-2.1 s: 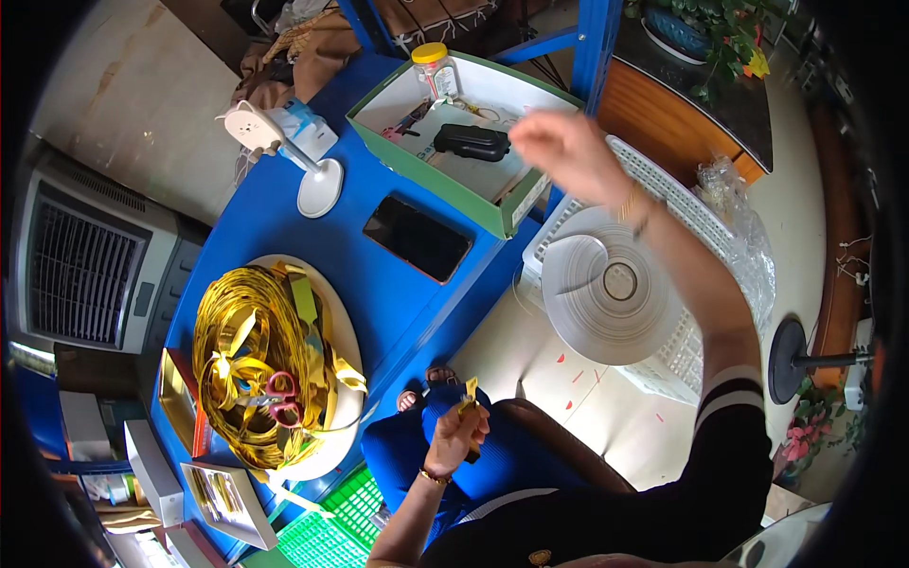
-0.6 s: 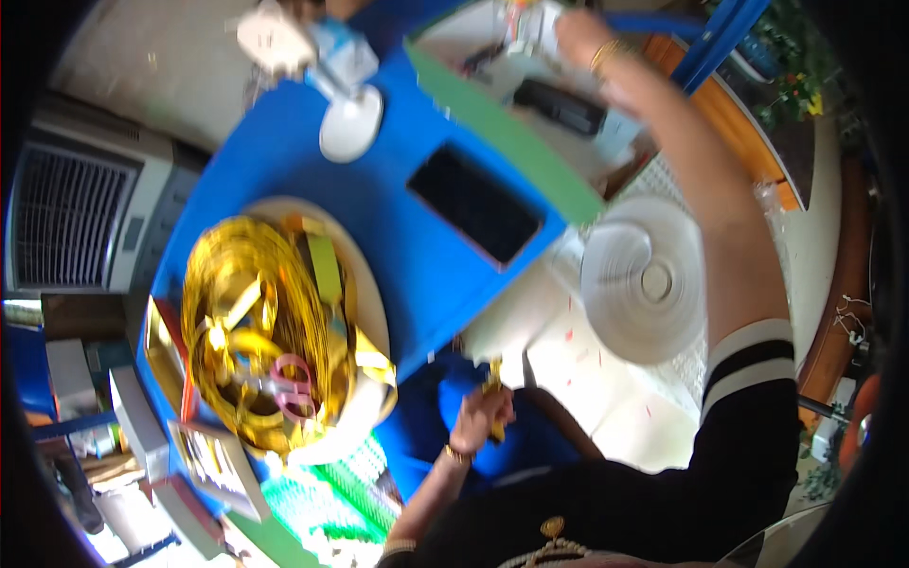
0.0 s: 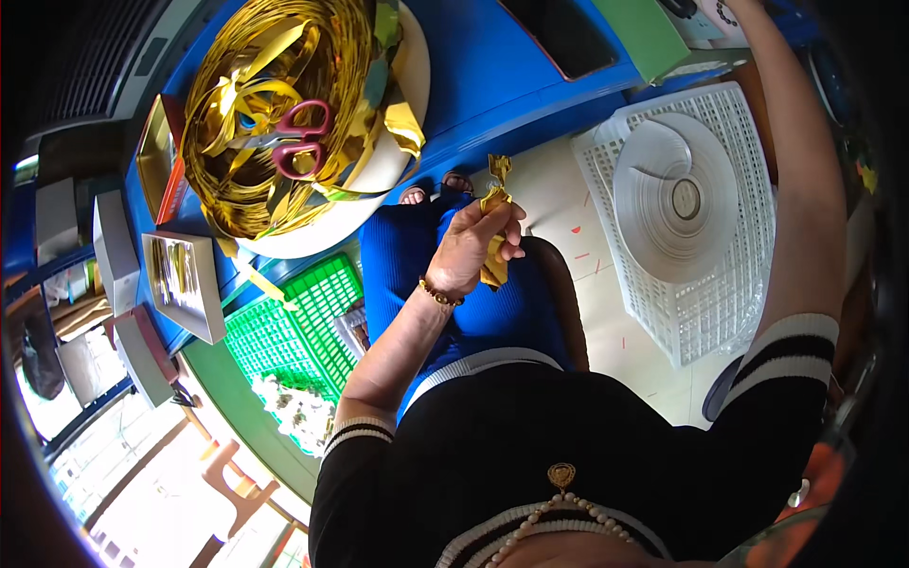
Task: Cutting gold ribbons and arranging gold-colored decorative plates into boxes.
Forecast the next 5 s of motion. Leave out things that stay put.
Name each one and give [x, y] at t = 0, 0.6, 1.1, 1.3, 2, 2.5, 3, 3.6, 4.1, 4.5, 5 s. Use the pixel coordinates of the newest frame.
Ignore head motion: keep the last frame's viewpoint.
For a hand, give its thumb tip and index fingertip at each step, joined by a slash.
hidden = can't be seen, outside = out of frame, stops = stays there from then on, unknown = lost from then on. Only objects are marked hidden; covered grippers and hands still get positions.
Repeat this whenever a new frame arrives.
bundle of gold foil strips: [496, 224] [488, 239] [495, 227] [506, 250] [431, 305] [392, 326] [405, 327] [405, 328] [405, 331] [406, 334] [414, 331]
left hand: [506, 207]/[520, 218] [499, 223]/[511, 230] [506, 212]/[519, 222] [523, 233]/[535, 245] [445, 291]/[459, 289] [397, 300]/[407, 301] [416, 309]/[419, 311] [408, 305]/[413, 305] [412, 309]/[419, 309] [416, 311]/[423, 310] [429, 315]/[434, 313]
right hand: outside outside [611, 101]/[606, 93] [540, 217]/[542, 208] [465, 268]/[464, 264] [423, 292]/[424, 288] [428, 298]/[424, 308] [431, 321]/[425, 303] [434, 300]/[433, 294] stops

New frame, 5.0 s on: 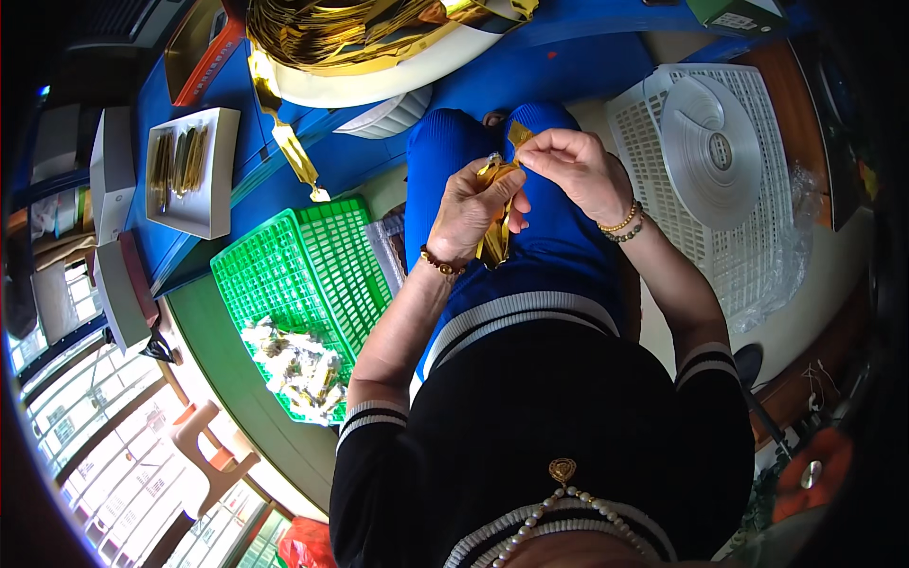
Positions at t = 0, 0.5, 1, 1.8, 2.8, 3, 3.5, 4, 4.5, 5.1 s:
bundle of gold foil strips: [496, 199] [494, 199] [496, 197] [491, 212] [496, 186] [494, 183] [484, 187] [493, 201] [462, 177] [436, 181]
left hand: [520, 174]/[521, 179] [504, 158]/[510, 164] [506, 159]/[512, 162] [516, 188]/[517, 189] [515, 183]/[506, 189] [513, 185]/[502, 191] [507, 181]/[504, 184] [512, 186]/[514, 186] [467, 146]/[477, 149] [429, 138]/[440, 140]
right hand: [527, 158]/[520, 160] [529, 162]/[523, 162] [523, 161]/[528, 161] [529, 184]/[540, 183] [524, 174]/[528, 184] [524, 171]/[533, 182] [527, 145]/[529, 141] [513, 163]/[505, 140] [491, 207]/[479, 185] [500, 184]/[477, 213]

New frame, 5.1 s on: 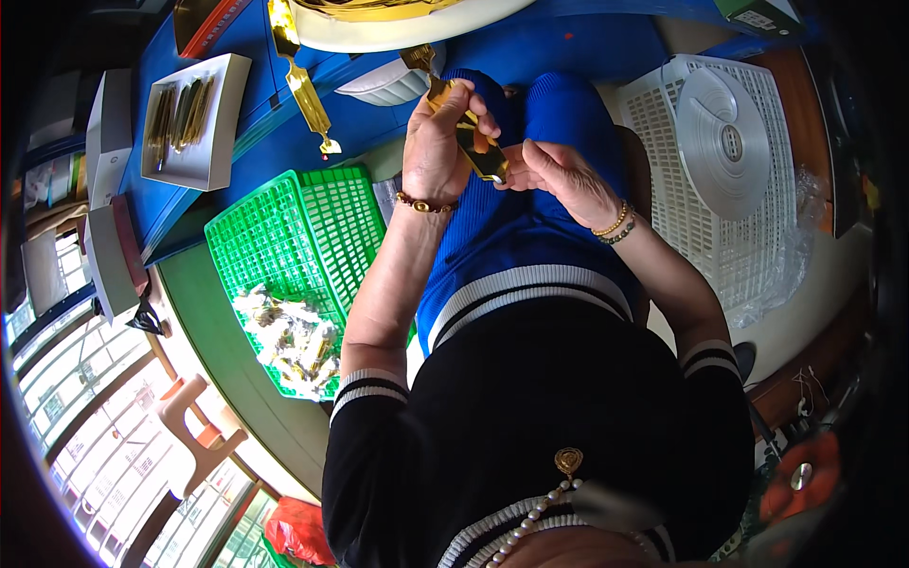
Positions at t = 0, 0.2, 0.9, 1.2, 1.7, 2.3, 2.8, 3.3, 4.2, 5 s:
bundle of gold foil strips: [463, 131] [464, 132] [471, 134] [506, 142] [486, 138] [491, 126] [490, 131] [486, 105] [492, 150] [490, 201]
left hand: [459, 86]/[471, 89] [461, 88]/[473, 92] [477, 103]/[493, 107] [522, 123]/[531, 128] [493, 129]/[508, 139] [497, 128]/[508, 136] [491, 142]/[500, 153] [480, 134]/[467, 119] [501, 137]/[507, 149] [500, 196]/[506, 200]
right hand: [532, 137]/[501, 169] [506, 154]/[488, 167] [497, 180]/[494, 172] [501, 123]/[495, 106] [513, 115]/[517, 87] [515, 122]/[514, 114] [506, 114]/[511, 109] [461, 110]/[485, 87] [497, 125]/[499, 109] [504, 182]/[488, 173]

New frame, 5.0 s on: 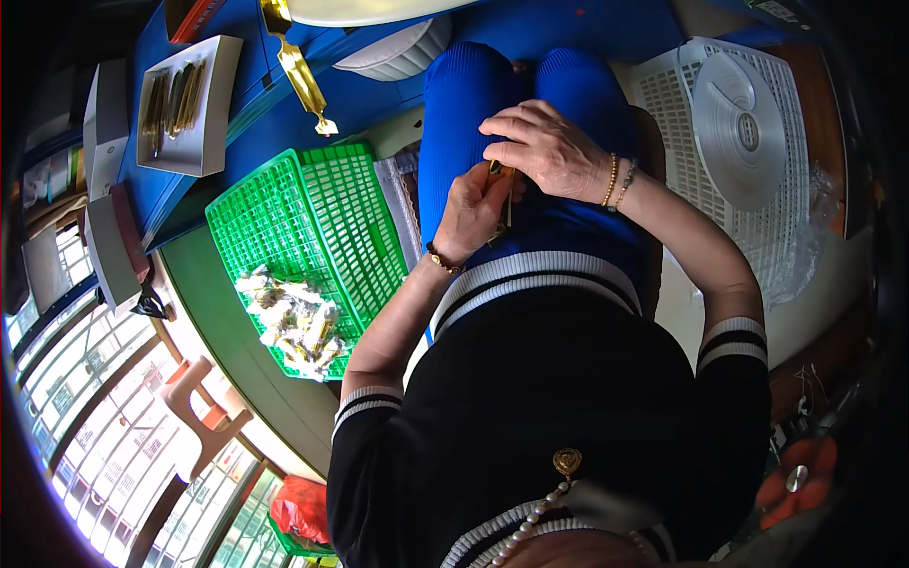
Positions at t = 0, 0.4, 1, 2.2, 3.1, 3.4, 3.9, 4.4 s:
bundle of gold foil strips: [497, 182] [489, 189] [447, 120] [456, 101] [422, 105] [396, 85] [445, 67] [440, 79]
left hand: [508, 177]/[514, 180] [495, 168]/[507, 173] [443, 92]/[456, 88] [445, 83]/[451, 63] [376, 76]/[390, 68] [355, 65]/[368, 56] [210, 79]/[208, 82] [226, 104]/[222, 105]
right hand: [512, 161]/[495, 152] [496, 158]/[483, 138] [479, 150]/[471, 140] [474, 118]/[477, 132] [442, 125]/[449, 114] [418, 97]/[433, 96] [465, 92]/[476, 90] [467, 104]/[478, 101]

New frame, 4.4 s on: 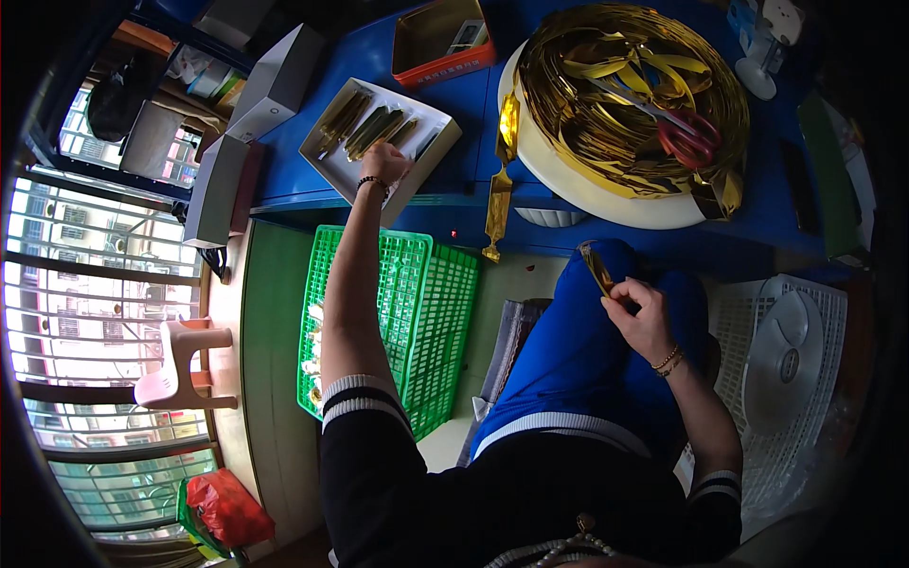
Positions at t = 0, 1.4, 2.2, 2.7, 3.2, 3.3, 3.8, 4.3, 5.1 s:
bundle of gold foil strips: [598, 271] [583, 317] [617, 317] [614, 303] [615, 297] [616, 294] [610, 301] [595, 294] [575, 279]
clear plastic sleeve: hidden hidden [565, 260] [572, 259] [570, 259] [573, 258] [574, 259] [561, 252] [574, 276]
left hand: [409, 166]/[403, 163] [560, 331]/[561, 335] [564, 254]/[561, 267] [574, 255]/[572, 266] [584, 259]/[582, 272] [592, 263]/[590, 276] [597, 252]/[613, 254] [584, 252]/[599, 260] [587, 275]/[604, 284]
right hand: [607, 300]/[615, 301] [601, 329]/[604, 331] [636, 339]/[643, 344] [631, 328]/[634, 324] [633, 321]/[635, 312] [632, 319]/[634, 311] [606, 326]/[615, 308] [613, 323]/[610, 314] [603, 314]/[599, 309]

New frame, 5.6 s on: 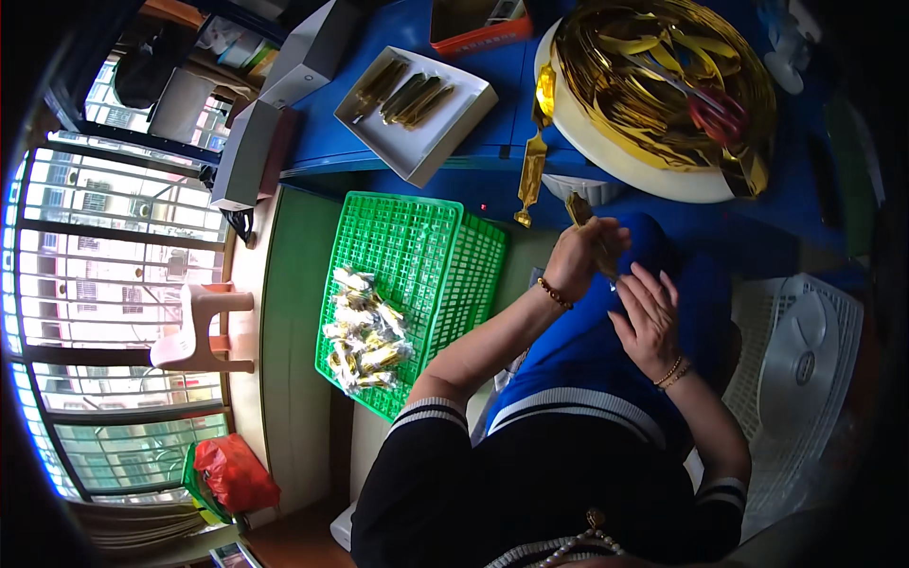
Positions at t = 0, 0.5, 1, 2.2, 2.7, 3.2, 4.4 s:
bundle of gold foil strips: [591, 234] [376, 62] [382, 80] hidden hidden hidden hidden
red-handled scissors: [699, 99] [699, 99] [690, 95] [701, 48] [707, 296] [515, 398] [642, 348]
long gold ribbon strip: [533, 168] [533, 168] [530, 157] outside [500, 242] [630, 222] [488, 222]
clear plastic sleeve: [591, 234] [376, 62] [382, 80] hidden hidden hidden hidden
left hand: [589, 214]/[611, 223] [391, 68]/[375, 64] [534, 85]/[520, 82] outside [381, 264]/[375, 260] [596, 225]/[575, 215] [493, 177]/[509, 193]
right hand: [618, 311]/[621, 285] [668, 248]/[668, 237] [710, 105]/[716, 97] [712, 79]/[730, 89] [708, 305]/[726, 283] [555, 400]/[563, 382] [652, 369]/[657, 367]

